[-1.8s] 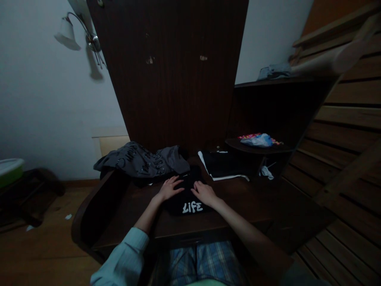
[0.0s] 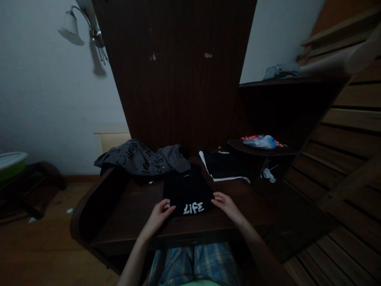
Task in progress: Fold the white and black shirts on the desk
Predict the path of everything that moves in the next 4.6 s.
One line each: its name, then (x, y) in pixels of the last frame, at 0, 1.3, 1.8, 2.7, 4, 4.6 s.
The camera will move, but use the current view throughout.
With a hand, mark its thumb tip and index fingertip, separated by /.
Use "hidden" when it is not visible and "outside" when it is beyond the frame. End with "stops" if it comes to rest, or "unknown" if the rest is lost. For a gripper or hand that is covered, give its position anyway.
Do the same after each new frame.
black T-shirt with white "Life" print: (188, 193) (188, 195) (188, 198) stops
left hand: (176, 207)/(172, 209) (170, 214)/(173, 216) (168, 220)/(161, 221) (172, 210)/(169, 213) (172, 195)/(170, 202) (169, 193)/(164, 199)
right hand: (211, 202)/(211, 199) (210, 207)/(210, 208) (212, 209)/(219, 207) (206, 203)/(213, 205) (204, 191)/(207, 197) (203, 191)/(206, 191)

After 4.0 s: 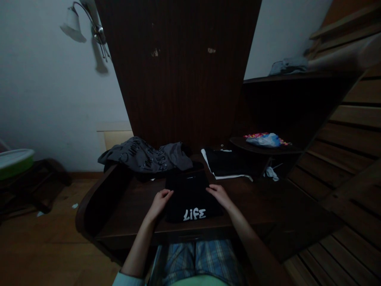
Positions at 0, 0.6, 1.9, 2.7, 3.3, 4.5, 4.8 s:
black T-shirt with white "Life" print: (190, 198) (190, 196) (194, 206) (193, 197) stops
left hand: (174, 191)/(172, 198) (171, 190)/(165, 196) (173, 185)/(176, 182) (169, 188)/(173, 176) (165, 184)/(166, 180) (169, 176)/(169, 180) (164, 175)/(165, 178)
right hand: (206, 188)/(208, 194) (205, 188)/(208, 188) (209, 179)/(204, 179) (202, 183)/(200, 174) (207, 179)/(206, 176) (207, 179)/(207, 176) (208, 180)/(205, 179)

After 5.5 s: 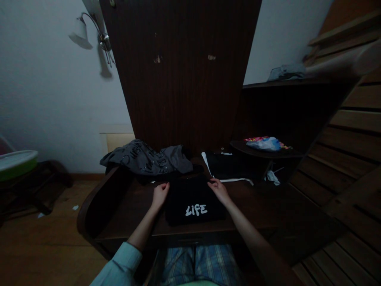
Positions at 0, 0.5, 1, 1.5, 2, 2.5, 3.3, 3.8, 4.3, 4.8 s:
left hand: (169, 183)/(168, 193) (172, 202)/(170, 208) (168, 198)/(164, 205) (172, 208)/(163, 207) (168, 204)/(158, 208) (172, 221)/(163, 220) (167, 222)/(157, 220) (193, 214)/(195, 202) (185, 207)/(182, 200) (184, 191)/(183, 184)
right hand: (208, 182)/(210, 181) (216, 204)/(214, 195) (218, 200)/(222, 199) (218, 207)/(216, 195) (219, 203)/(219, 195) (222, 218)/(216, 200) (224, 216)/(228, 210) (193, 209)/(187, 200) (198, 206)/(202, 197) (191, 189)/(194, 180)

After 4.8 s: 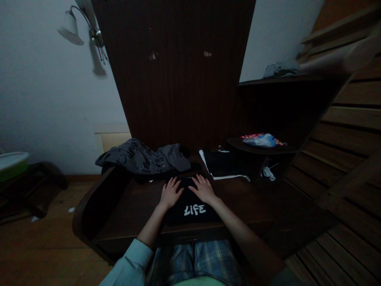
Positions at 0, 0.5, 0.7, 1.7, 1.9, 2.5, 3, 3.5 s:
black T-shirt with white "Life" print: (190, 201) (191, 202) (191, 204) (222, 160) (221, 160) (226, 160) stops
gray shirt with black lettering: (143, 157) (143, 157) (143, 157) (143, 157) (143, 157) (146, 159) (150, 158) (155, 164)
left hand: (182, 190)/(181, 183) (169, 193)/(164, 188) (175, 201)/(169, 189) (211, 168)/(209, 156) (187, 170)/(187, 159) (165, 175)/(164, 179) (162, 172)/(162, 179) (140, 167)/(137, 165)
right hand: (190, 188)/(192, 179) (210, 189)/(213, 185) (204, 196)/(205, 184) (230, 161)/(230, 154) (221, 162)/(220, 161) (188, 170)/(187, 167) (195, 164)/(191, 159) (191, 165)/(186, 166)

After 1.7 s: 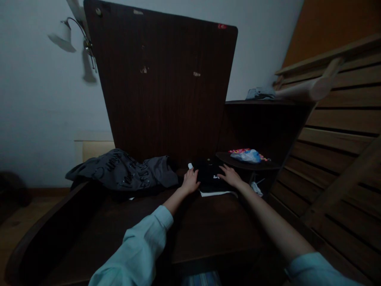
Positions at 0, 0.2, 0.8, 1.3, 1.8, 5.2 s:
gray shirt with black lettering: (125, 171) (125, 171) (127, 173) (131, 173) (136, 179) (158, 228)
left hand: (199, 183)/(198, 170) (174, 185)/(175, 174) (149, 191)/(147, 196) (146, 187)/(145, 195) (120, 181)/(117, 179) (143, 189)/(147, 189)
right hand: (219, 175)/(219, 169) (209, 176)/(209, 175) (175, 185)/(174, 182) (183, 179)/(178, 173) (178, 180)/(173, 181) (171, 194)/(170, 195)

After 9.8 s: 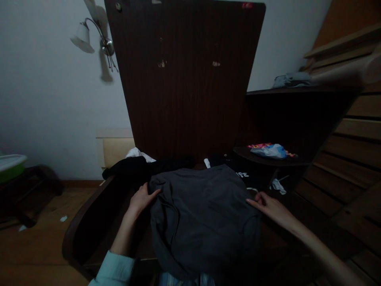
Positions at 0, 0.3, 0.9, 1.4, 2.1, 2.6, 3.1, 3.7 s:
gray shirt with black lettering: (204, 218) (204, 219) (203, 218) (200, 219) (206, 218) (204, 224) (204, 227) (201, 226)
left hand: (158, 190)/(148, 187) (166, 228)/(158, 215) (133, 232)/(136, 225) (168, 282)/(178, 242) (152, 234)/(149, 234) (163, 232)/(162, 214) (159, 222)/(161, 220) (129, 241)/(134, 222)
right hand: (247, 200)/(254, 204) (247, 228)/(261, 243) (276, 211)/(278, 218) (256, 271)/(241, 249) (321, 218)/(319, 215) (248, 222)/(242, 213) (235, 197)/(239, 203) (180, 197)/(182, 199)

